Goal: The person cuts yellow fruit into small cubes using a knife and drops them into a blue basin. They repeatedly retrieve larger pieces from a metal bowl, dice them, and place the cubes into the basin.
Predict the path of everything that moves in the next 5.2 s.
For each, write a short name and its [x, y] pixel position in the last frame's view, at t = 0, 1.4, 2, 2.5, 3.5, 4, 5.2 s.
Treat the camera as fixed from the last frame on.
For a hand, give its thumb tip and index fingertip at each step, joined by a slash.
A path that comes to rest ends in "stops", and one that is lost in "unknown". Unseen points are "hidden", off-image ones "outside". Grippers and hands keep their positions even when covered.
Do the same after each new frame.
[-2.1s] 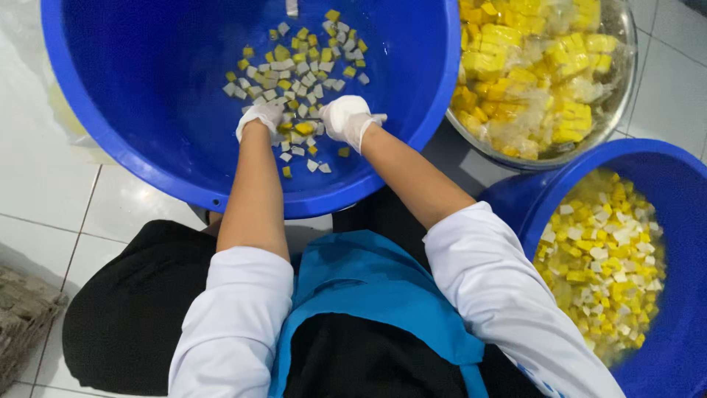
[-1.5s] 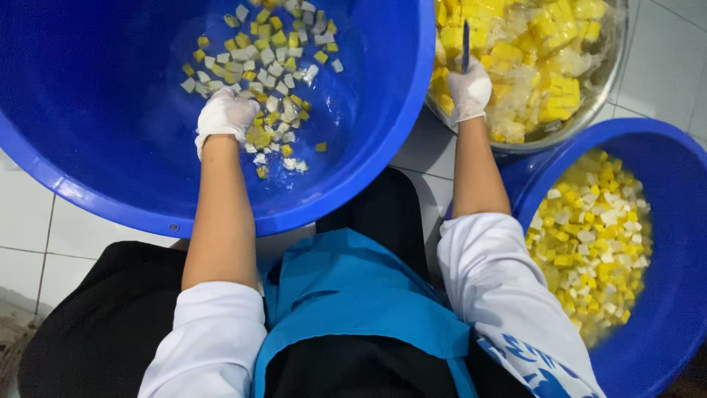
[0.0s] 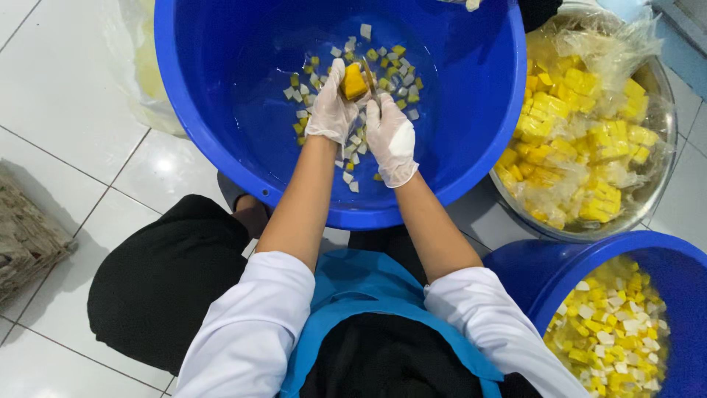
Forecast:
small kitchen knife: [370, 82] [359, 110] [365, 106] [365, 117] [483, 114] [525, 113] [515, 80]
yellow fruit block: [352, 82] [352, 89] [344, 97] [348, 107] hidden hidden hidden
left hand: [333, 60]/[357, 64] [360, 84]/[359, 76] [330, 67]/[343, 79] [335, 68]/[349, 82] [324, 119]/[316, 115] [366, 127]/[344, 116] [383, 129]/[363, 110]
right hand: [372, 101]/[375, 98] [355, 122]/[358, 122] [371, 114]/[374, 108] [368, 121]/[370, 118] [450, 100]/[451, 96] [512, 124]/[517, 120] [501, 94]/[510, 95]

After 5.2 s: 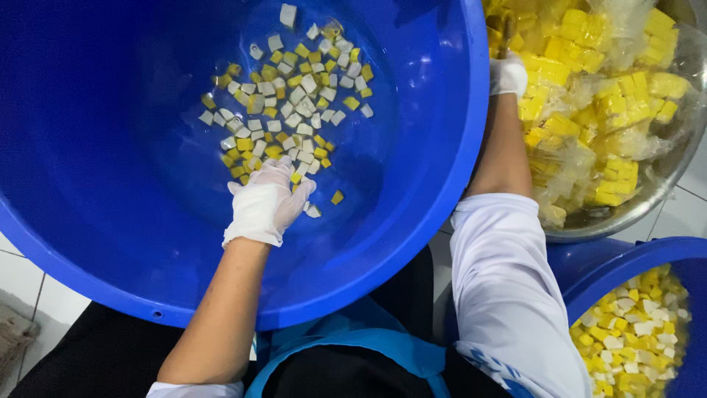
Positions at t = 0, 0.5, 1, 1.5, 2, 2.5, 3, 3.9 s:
small kitchen knife: [505, 38] [598, 105] [263, 133] [306, 96] [266, 144] [278, 137] [290, 128] [269, 113]
yellow fruit block: hidden [581, 90] [274, 159] [274, 135] [258, 118] [258, 124] [261, 128] [270, 121]
yellow fruit block: hidden [549, 103] [254, 176] [282, 172] [261, 156] [257, 162] [260, 161] [271, 155]
left hand: [312, 188]/[287, 159] [308, 165]/[296, 150] [238, 135]/[271, 102] [275, 144]/[296, 115] [257, 128]/[257, 98] [261, 135]/[258, 104] [264, 133]/[266, 112] [250, 117]/[260, 98]
right hand: [488, 60]/[500, 58] [569, 108]/[568, 82] [256, 183]/[256, 158] [276, 123]/[283, 116] [277, 159]/[283, 145] [289, 153]/[295, 137] [292, 150]/[303, 145] [265, 150]/[262, 111]

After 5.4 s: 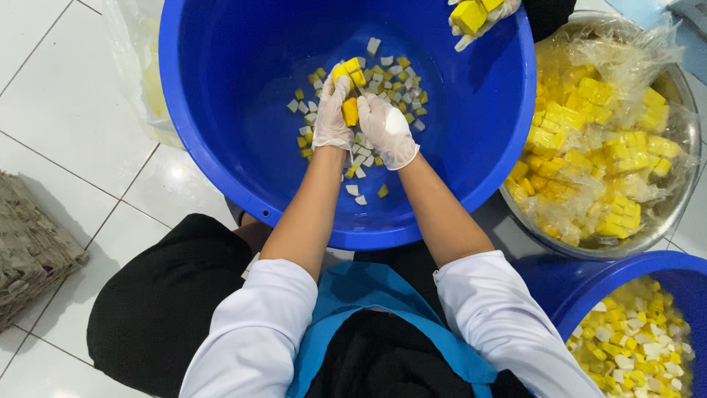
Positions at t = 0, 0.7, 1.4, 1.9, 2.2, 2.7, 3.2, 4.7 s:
small kitchen knife: [357, 87] hidden hidden [344, 92] [344, 91] [347, 103] [366, 103] [439, 105]
yellow fruit block: [350, 112] [339, 130] [346, 92] [334, 83] [338, 83] [326, 79] [343, 93] hidden
left hand: [342, 77]/[342, 63] [328, 107]/[332, 109] [328, 75]/[342, 74] [314, 72]/[335, 68] [319, 69]/[336, 68] [334, 76]/[334, 69] [343, 105]/[350, 90] [320, 113]/[303, 102]
right hand: [362, 101]/[365, 102] [355, 122]/[356, 133] [365, 85]/[366, 85] [348, 104]/[352, 100] [349, 106]/[353, 103] [356, 115]/[362, 122] [366, 105]/[368, 100] [431, 107]/[434, 102]

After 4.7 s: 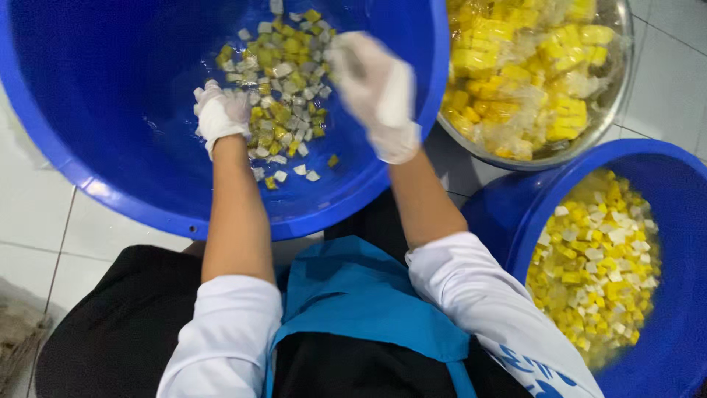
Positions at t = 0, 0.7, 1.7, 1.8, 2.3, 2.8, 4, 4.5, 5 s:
small kitchen knife: [351, 61] [459, 69] [347, 44] [336, 39] [332, 46] [331, 44] [299, 38] [255, 26] [255, 50]
yellow fruit block: hidden hidden hidden hidden hidden hidden [461, 84] [400, 27] [267, 49]
yellow fruit block: hidden hidden hidden hidden hidden hidden hidden [406, 70] [285, 117]
left hand: [237, 93]/[215, 85] [282, 112]/[257, 98] [327, 87]/[329, 80] [321, 80]/[323, 75] [318, 84]/[316, 80] [317, 82]/[314, 77] [306, 68]/[307, 82] [267, 55]/[286, 33] [233, 53]/[251, 32]
right hand: [343, 65]/[345, 58] [451, 89]/[452, 83] [463, 84]/[466, 81] [465, 102]/[466, 102] [435, 101]/[453, 84] [443, 99]/[455, 82] [444, 85]/[450, 86] [407, 44]/[401, 21] [249, 54]/[252, 42]

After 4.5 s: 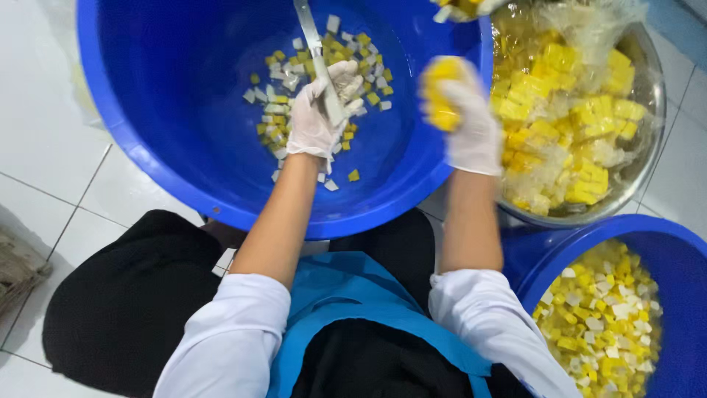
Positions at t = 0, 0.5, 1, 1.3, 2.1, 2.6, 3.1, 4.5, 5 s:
small kitchen knife: [317, 55] [311, 74] [300, 71] [292, 78] [315, 60] [294, 95] [297, 97] [326, 58] [321, 61]
yellow fruit block: [444, 75] [321, 75] [291, 85] [273, 92] [307, 103] [275, 80] [280, 80] [308, 101] [314, 108]
yellow fruit block: [443, 113] [321, 138] [302, 193] stops
left hand: [322, 81]/[342, 65] [291, 74]/[310, 59] [278, 59]/[291, 59] [239, 68]/[260, 50] [293, 71]/[313, 76] [237, 64]/[255, 40] [241, 64]/[257, 42] [303, 84]/[308, 72] [314, 92]/[323, 70]
right hand: [449, 91]/[446, 71] [305, 77]/[309, 67] [297, 76]/[303, 53] [311, 101]/[314, 90] [316, 101]/[319, 95] [311, 126]/[318, 114] [314, 129]/[322, 115] [324, 110]/[330, 97] [314, 120]/[323, 86]

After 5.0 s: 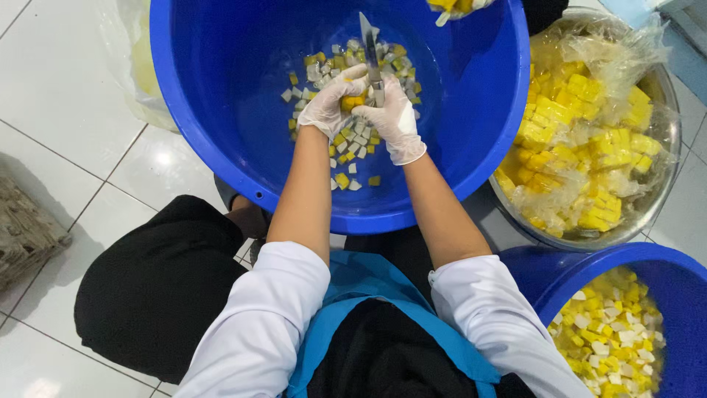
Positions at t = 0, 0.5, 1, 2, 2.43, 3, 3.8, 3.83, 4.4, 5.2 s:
small kitchen knife: [371, 57] [363, 102] [353, 103] hidden hidden hidden [406, 49] [407, 51] [377, 75] [341, 104]
yellow fruit block: [352, 103] [336, 95] [336, 96] hidden hidden hidden hidden hidden hidden hidden
yellow fruit block: [341, 180] [341, 180] [341, 180] [341, 180] [341, 180] [341, 180] [355, 177] [357, 171] [344, 118] [327, 107]
left hand: [356, 87]/[366, 68] [309, 51]/[352, 68] [303, 51]/[352, 65] [313, 105]/[313, 104] [316, 111]/[317, 111] [326, 138]/[325, 138] [344, 188]/[342, 188] [347, 182]/[345, 183] [306, 68]/[332, 73] [307, 78]/[318, 66]
right hand: [354, 112]/[368, 82] [377, 106]/[381, 116] [371, 108]/[379, 119] [388, 87]/[390, 104] unknown

